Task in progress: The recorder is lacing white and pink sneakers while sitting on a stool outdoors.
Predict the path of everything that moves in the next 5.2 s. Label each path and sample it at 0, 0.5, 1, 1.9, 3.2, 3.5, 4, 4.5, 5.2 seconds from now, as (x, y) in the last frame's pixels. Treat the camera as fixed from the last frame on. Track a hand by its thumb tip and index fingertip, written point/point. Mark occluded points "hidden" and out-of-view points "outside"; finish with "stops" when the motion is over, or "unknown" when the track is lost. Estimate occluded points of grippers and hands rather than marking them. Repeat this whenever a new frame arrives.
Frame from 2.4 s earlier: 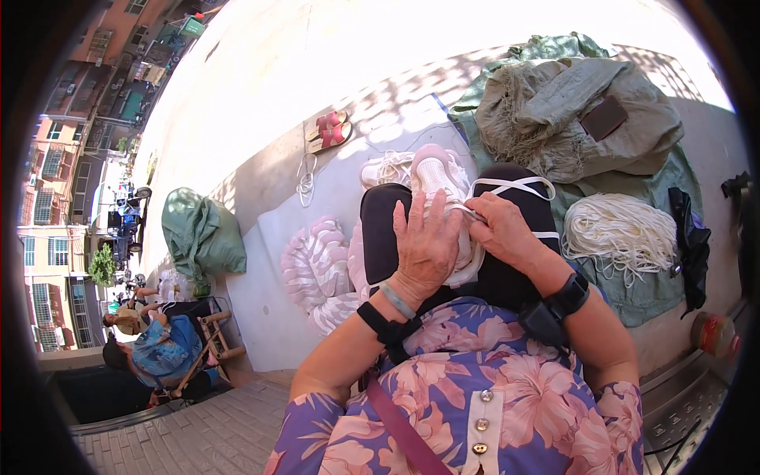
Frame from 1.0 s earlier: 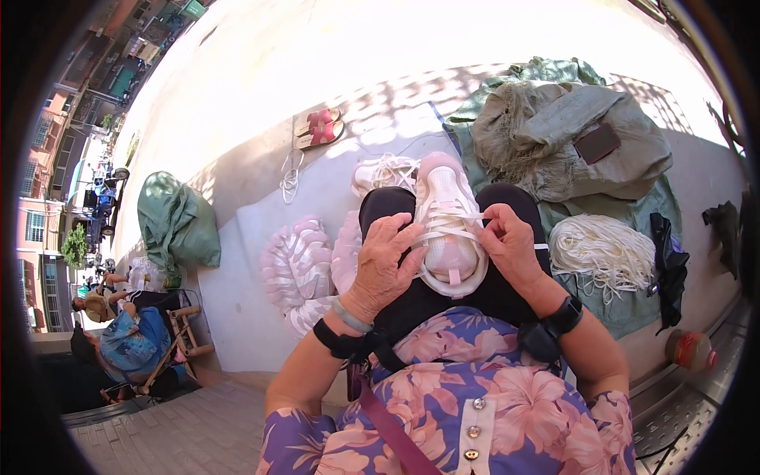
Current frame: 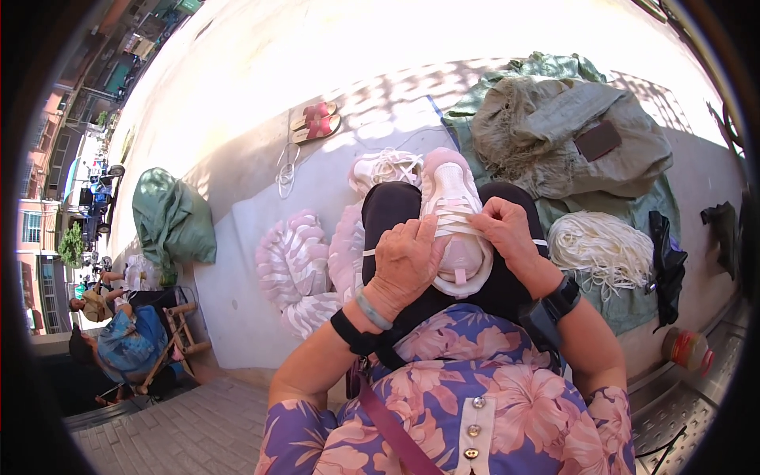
white and pink sneaker: (455, 221) (455, 221) (455, 221) (456, 221) (443, 210) (455, 221) (447, 224) stops
white shoelace: (454, 217) (453, 225) (453, 226) (456, 227) (509, 258) (522, 243) (442, 226) (446, 228) (449, 219)
left hand: (443, 244)/(436, 219) (382, 255)/(369, 264) (381, 262)/(365, 272) (420, 321)/(414, 315) (509, 231)/(488, 233) (521, 210)/(511, 210) (194, 129)/(199, 124) (145, 199)/(147, 200) (369, 224)/(372, 232)
right hand: (470, 218)/(482, 225) (472, 220)/(480, 219) (495, 235)/(503, 235) (438, 308)/(424, 301) (587, 309)/(568, 306) (647, 266)/(637, 257) (670, 226)/(666, 211) (652, 229)/(647, 223) (564, 224)/(558, 213)

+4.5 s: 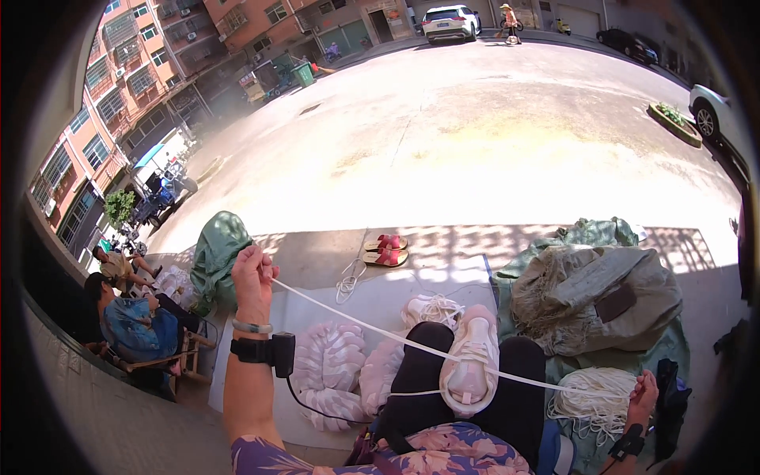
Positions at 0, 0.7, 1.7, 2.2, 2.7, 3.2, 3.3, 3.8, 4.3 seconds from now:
left hand: (258, 249)/(259, 251) (417, 346)/(417, 352) (458, 372)/(459, 365) (460, 376)/(462, 371) (462, 373)/(464, 363) (457, 379)/(459, 372) (456, 374)/(459, 367) (460, 376)/(460, 367) (459, 370)/(461, 363)
right hand: (650, 375)/(647, 371) (565, 373)/(562, 365) (481, 374)/(485, 368) (478, 382)/(480, 380) (481, 377)/(484, 374) (483, 378)/(485, 375) (483, 375)/(486, 372) stops

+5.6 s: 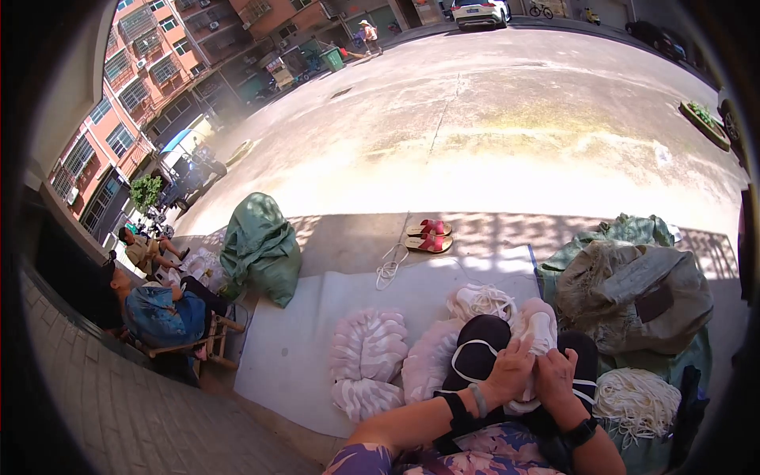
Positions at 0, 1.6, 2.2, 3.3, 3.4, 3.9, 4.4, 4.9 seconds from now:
white and pink sneaker: (533, 344) (535, 359) (530, 356) (534, 348) (537, 371) (538, 359) (530, 358) (529, 356)
white shoelace: (536, 343) (534, 356) (536, 362) (585, 361) (577, 356) (541, 344) (533, 347) (534, 346)
left hand: (528, 366)/(527, 359) (519, 357)/(520, 351) (508, 364)/(510, 353) (572, 367)/(568, 363) (575, 343)/(568, 344) (553, 300)/(551, 313) (540, 299)/(539, 312) (542, 296)/(542, 309)
right hand: (537, 368)/(539, 369) (555, 380)/(558, 379) (617, 388)/(619, 391) (638, 348)/(631, 352) (615, 361)/(609, 364) (554, 368)/(553, 367) (539, 366)/(538, 364) (536, 365)/(533, 366)

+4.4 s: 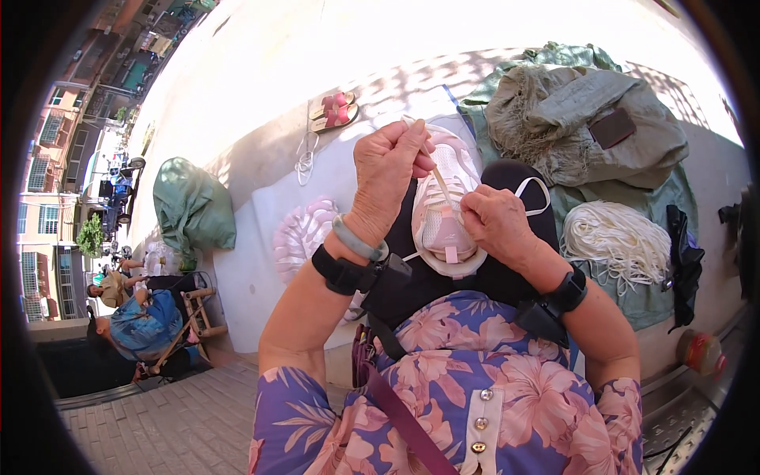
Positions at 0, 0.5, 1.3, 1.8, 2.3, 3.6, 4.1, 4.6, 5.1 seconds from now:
white shoelace: (444, 189) (447, 187) (451, 193) (451, 192) (456, 195) (458, 206) (460, 200) (450, 206) (447, 204)
left hand: (421, 124)/(431, 141) (422, 118)/(432, 136) (438, 225)/(438, 213) (443, 222)/(442, 209) (445, 212)/(440, 208) (340, 211)/(338, 212) (418, 216)/(424, 201) (323, 230)/(326, 221) (367, 229)/(366, 212)
right hand: (467, 211)/(467, 208) (467, 211)/(464, 212) (473, 217)/(475, 214) (467, 214)/(466, 212) (479, 213)/(477, 211) (527, 181)/(524, 170) (533, 174)/(526, 169) (474, 204)/(474, 195) (466, 198)/(461, 195)

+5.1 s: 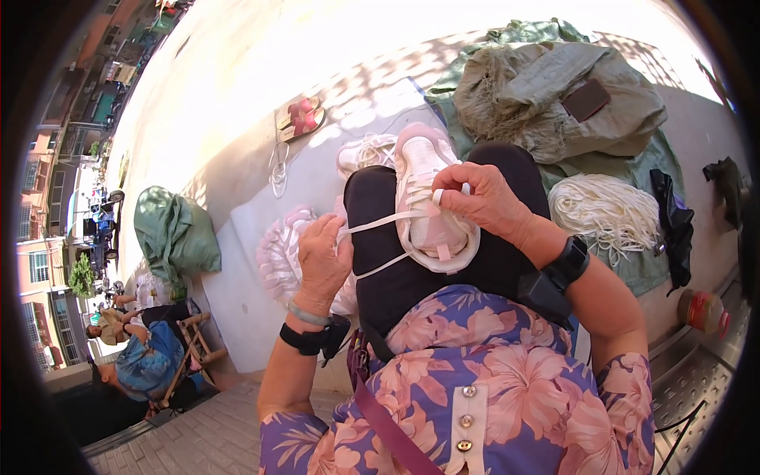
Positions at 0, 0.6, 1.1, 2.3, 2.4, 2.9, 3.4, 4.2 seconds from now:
left hand: (346, 238)/(343, 221) (422, 227)/(426, 214) (413, 223)/(409, 205) (387, 243)/(382, 238) (381, 246)/(375, 246) (344, 255)/(336, 266) (336, 231)/(329, 225) (407, 203)/(400, 210)
right hand: (443, 195)/(437, 193) (456, 209)/(444, 200) (452, 226)/(451, 220) (461, 206)/(470, 209) (456, 208)/(465, 209) (452, 203)/(455, 198) (451, 192)/(448, 188) (449, 180)/(457, 185)

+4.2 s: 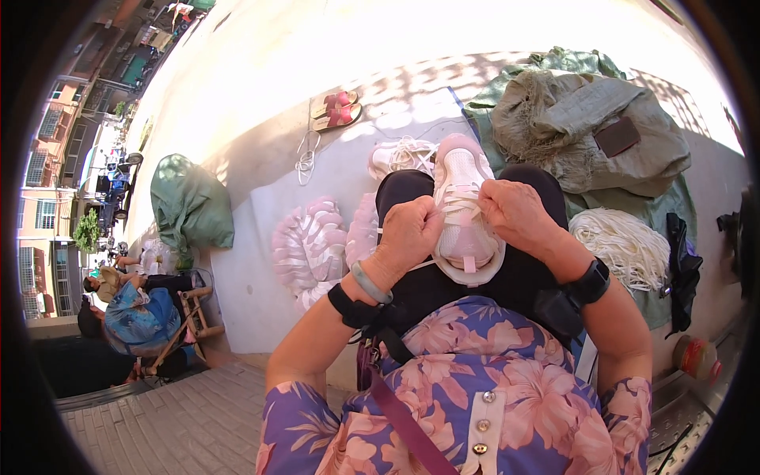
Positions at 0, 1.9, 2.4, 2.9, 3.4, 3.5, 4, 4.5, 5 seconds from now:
white shoelace: (461, 205) (458, 216) (459, 216) (472, 211) (478, 218) (486, 219) (468, 212) stops
left hand: (441, 215)/(432, 221) (324, 218)/(317, 219) (257, 232)/(256, 235) (382, 246)/(376, 263) (435, 244)/(427, 262) (436, 244)/(427, 261) (432, 240)/(432, 249) (426, 221)/(425, 230) (424, 226)/(427, 231)

